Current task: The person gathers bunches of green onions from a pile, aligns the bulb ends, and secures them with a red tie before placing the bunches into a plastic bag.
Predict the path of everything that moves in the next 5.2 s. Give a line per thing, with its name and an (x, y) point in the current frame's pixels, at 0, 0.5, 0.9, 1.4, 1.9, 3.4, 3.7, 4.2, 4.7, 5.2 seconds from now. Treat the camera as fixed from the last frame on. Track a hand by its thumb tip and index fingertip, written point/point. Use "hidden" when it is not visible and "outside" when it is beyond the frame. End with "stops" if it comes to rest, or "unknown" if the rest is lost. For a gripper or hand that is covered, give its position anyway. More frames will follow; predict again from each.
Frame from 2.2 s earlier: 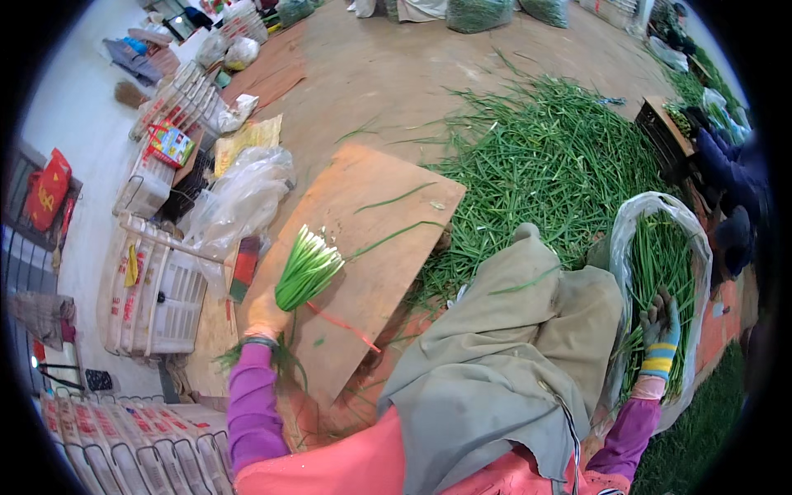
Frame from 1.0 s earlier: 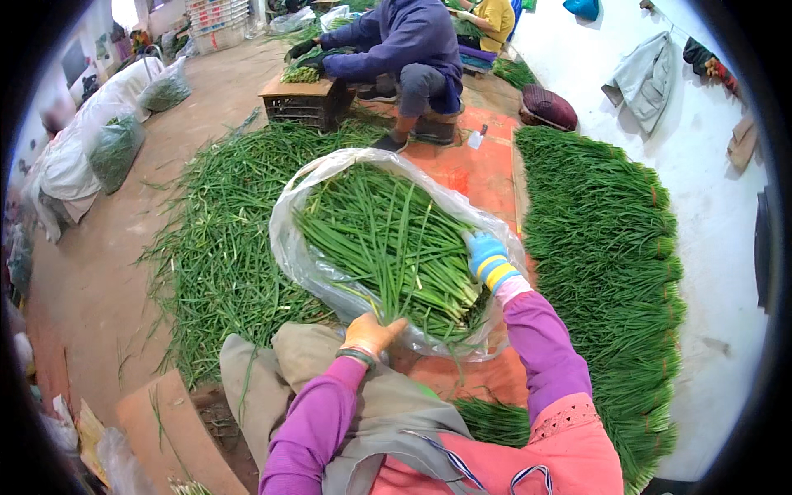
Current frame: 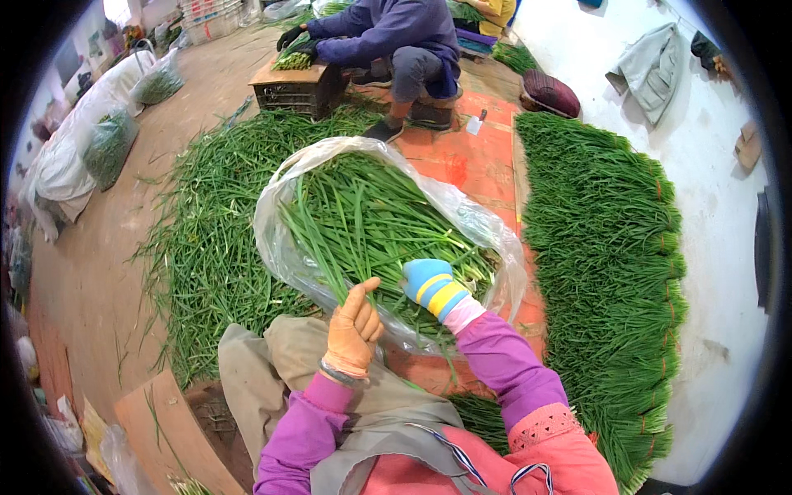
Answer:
large bunch of leafy green onions: (349, 247) (333, 259) (348, 258) (378, 270) (379, 270) (360, 265) (370, 259) (380, 259) (371, 261) (373, 262)
left hand: (359, 289)/(374, 286) (358, 297)/(357, 297) (387, 298)/(384, 299) (417, 298)/(416, 296) (409, 306)/(417, 305) (385, 309)/(405, 285) (389, 307)/(416, 294) (405, 313)/(422, 308) (382, 306)/(405, 296) (380, 304)/(408, 296)
right hand: (397, 282)/(413, 279) (459, 275)/(461, 272) (459, 268)/(468, 264) (454, 260)/(455, 249) (463, 255)/(471, 254) (436, 290)/(452, 266) (445, 279)/(452, 273) (414, 358)/(415, 309) (438, 300)/(455, 279) (440, 293)/(450, 288)

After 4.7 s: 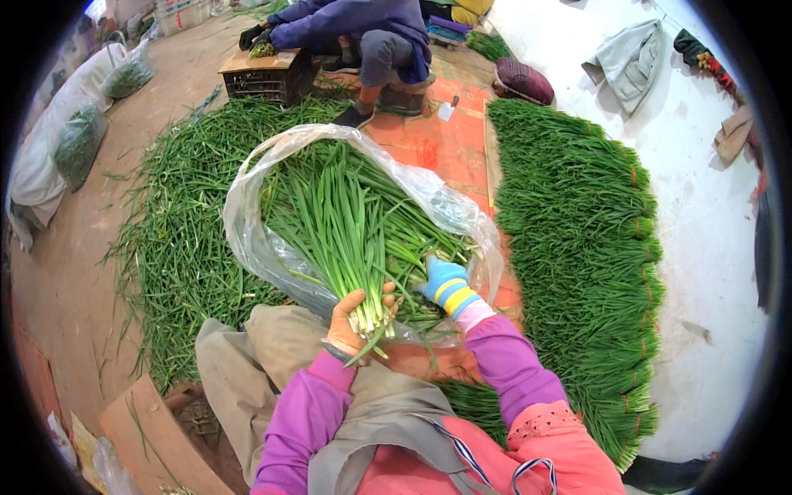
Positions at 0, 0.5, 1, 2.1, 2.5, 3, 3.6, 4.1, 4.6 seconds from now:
large bunch of leafy green onions: (346, 247) (349, 248) (349, 246) (227, 213) (199, 241) hidden (93, 403) (70, 421) hidden
left hand: (360, 294)/(382, 282) (357, 292)/(386, 282) (358, 293)/(385, 284) (270, 357)/(298, 319) (249, 376)/(228, 341) (113, 427)/(84, 399) (128, 433)/(115, 414) (105, 438)/(82, 420) unknown
right hand: (415, 286)/(432, 263) (417, 278)/(427, 273) (415, 281)/(423, 275) (404, 283)/(393, 256) (220, 280)/(201, 251) (70, 433)/(48, 395) (127, 443)/(116, 436) (111, 451)/(83, 423) (151, 428)/(121, 397)

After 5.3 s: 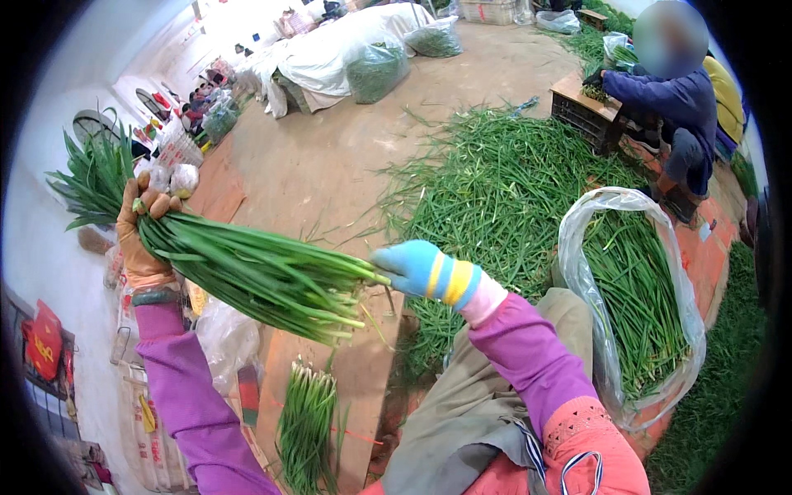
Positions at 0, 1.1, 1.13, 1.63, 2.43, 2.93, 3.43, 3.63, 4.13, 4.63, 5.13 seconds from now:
large bunch of leafy green onions: (229, 260) (218, 251) (228, 251) (297, 222) (393, 332) (375, 340) (394, 339) (392, 341) (390, 353) (389, 359) (391, 359)
left hand: (132, 184)/(145, 171) (106, 188)/(119, 178) (113, 184)/(126, 174) (163, 163)/(178, 154) (336, 363)/(348, 353) (330, 369)/(338, 360) (314, 362)/(331, 351) (307, 364)/(326, 353) (309, 367)/(326, 359) (311, 361)/(316, 364) (312, 365)/(323, 367)
right hand: (377, 281)/(368, 261) (401, 287)/(406, 234) (392, 282)/(393, 236) (472, 266)/(456, 231) (520, 304)/(517, 295) (448, 321)/(439, 304) (513, 256)/(511, 250) (520, 271)/(510, 270) (499, 301)/(493, 278) (451, 321)/(446, 307) (464, 307)/(454, 288)

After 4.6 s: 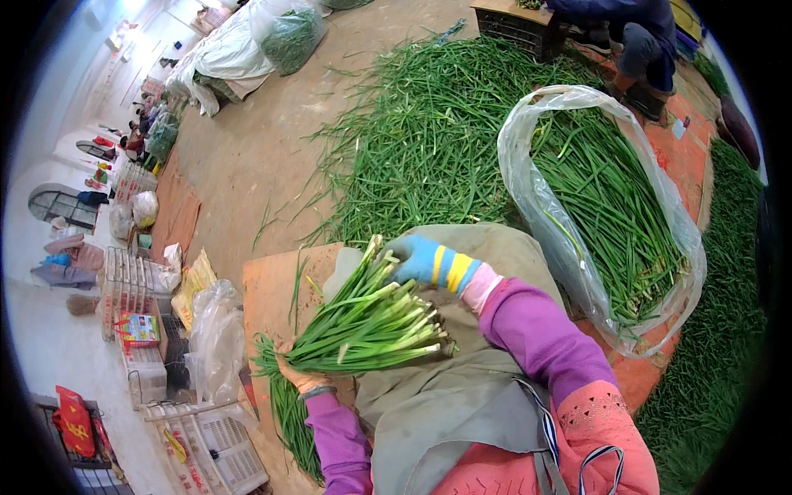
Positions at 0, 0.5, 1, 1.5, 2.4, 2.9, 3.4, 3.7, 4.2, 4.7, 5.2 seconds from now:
left hand: (280, 347)/(285, 348) (282, 350)/(292, 350) (282, 355)/(288, 351) (284, 349)/(290, 348) (280, 350)/(286, 345) (274, 348)/(280, 346) (274, 353)/(286, 352) (279, 354)/(289, 353) (286, 356)/(298, 347) (289, 355)/(300, 341) (291, 349)/(305, 338)
right hand: (387, 276)/(381, 261) (396, 258)/(390, 237) (418, 207)/(416, 207) (380, 291)/(371, 284) (373, 279)/(360, 253) (386, 269)/(378, 262) (420, 206)/(422, 201) (396, 234)/(401, 210) (429, 197)/(442, 180) (444, 185)/(444, 179) (383, 218)/(378, 214)

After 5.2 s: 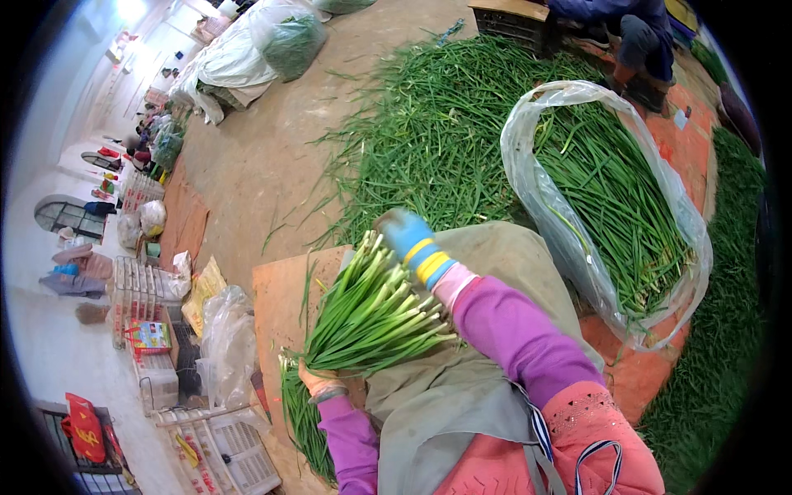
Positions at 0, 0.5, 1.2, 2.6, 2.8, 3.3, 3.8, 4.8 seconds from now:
large bunch of leafy green onions: (363, 319) (361, 326) (347, 305) (356, 299) (353, 301) (340, 313) (337, 312) (353, 308)
left hand: (302, 353)/(315, 342) (299, 355)/(311, 345) (321, 352)/(322, 346) (307, 353)/(318, 341) (304, 356)/(314, 344) (329, 362)/(323, 357) (316, 363)/(310, 356) (291, 349)/(301, 338)
right hand: (389, 220)/(384, 216) (364, 251)/(366, 242) (476, 175)/(464, 175) (435, 236)/(436, 216) (389, 251)/(390, 217) (386, 251)/(383, 242) (426, 187)/(423, 190) (398, 192)/(396, 195)

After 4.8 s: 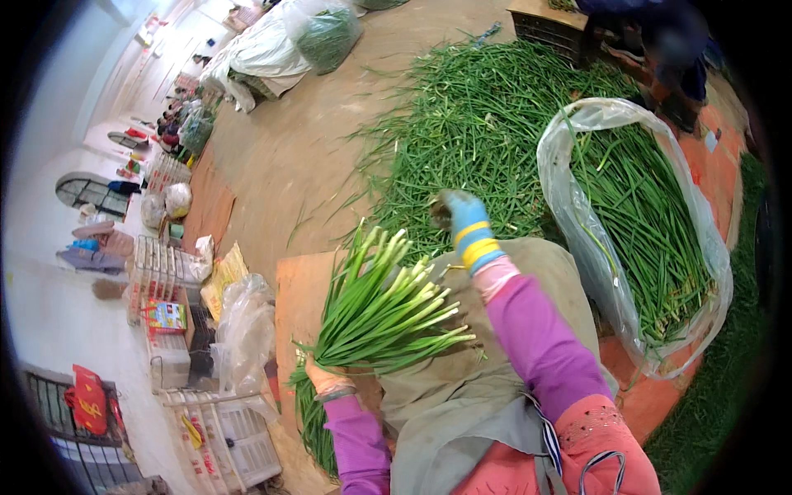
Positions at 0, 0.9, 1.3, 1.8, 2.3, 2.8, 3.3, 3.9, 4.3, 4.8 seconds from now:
large bunch of leafy green onions: (375, 309) (477, 215) (554, 260) (546, 260) (563, 255) (457, 305) (349, 337) (344, 338) stops
left hand: (309, 346)/(320, 336) (240, 270)/(209, 201) (338, 292)/(345, 261) (470, 361)/(490, 340) (396, 399)/(409, 385) (365, 365)/(368, 312) (353, 376)/(390, 347) (396, 365)/(405, 350) (367, 375)/(399, 351) (361, 384)/(395, 351)
right hand: (432, 198)/(429, 200) (524, 159)/(511, 127) (616, 200)/(594, 165) (584, 201)/(561, 165) (627, 194)/(606, 160) (456, 224)/(416, 197) (355, 316)/(364, 301) (376, 354)/(382, 321) (394, 360)/(403, 358) (397, 395)/(404, 385)

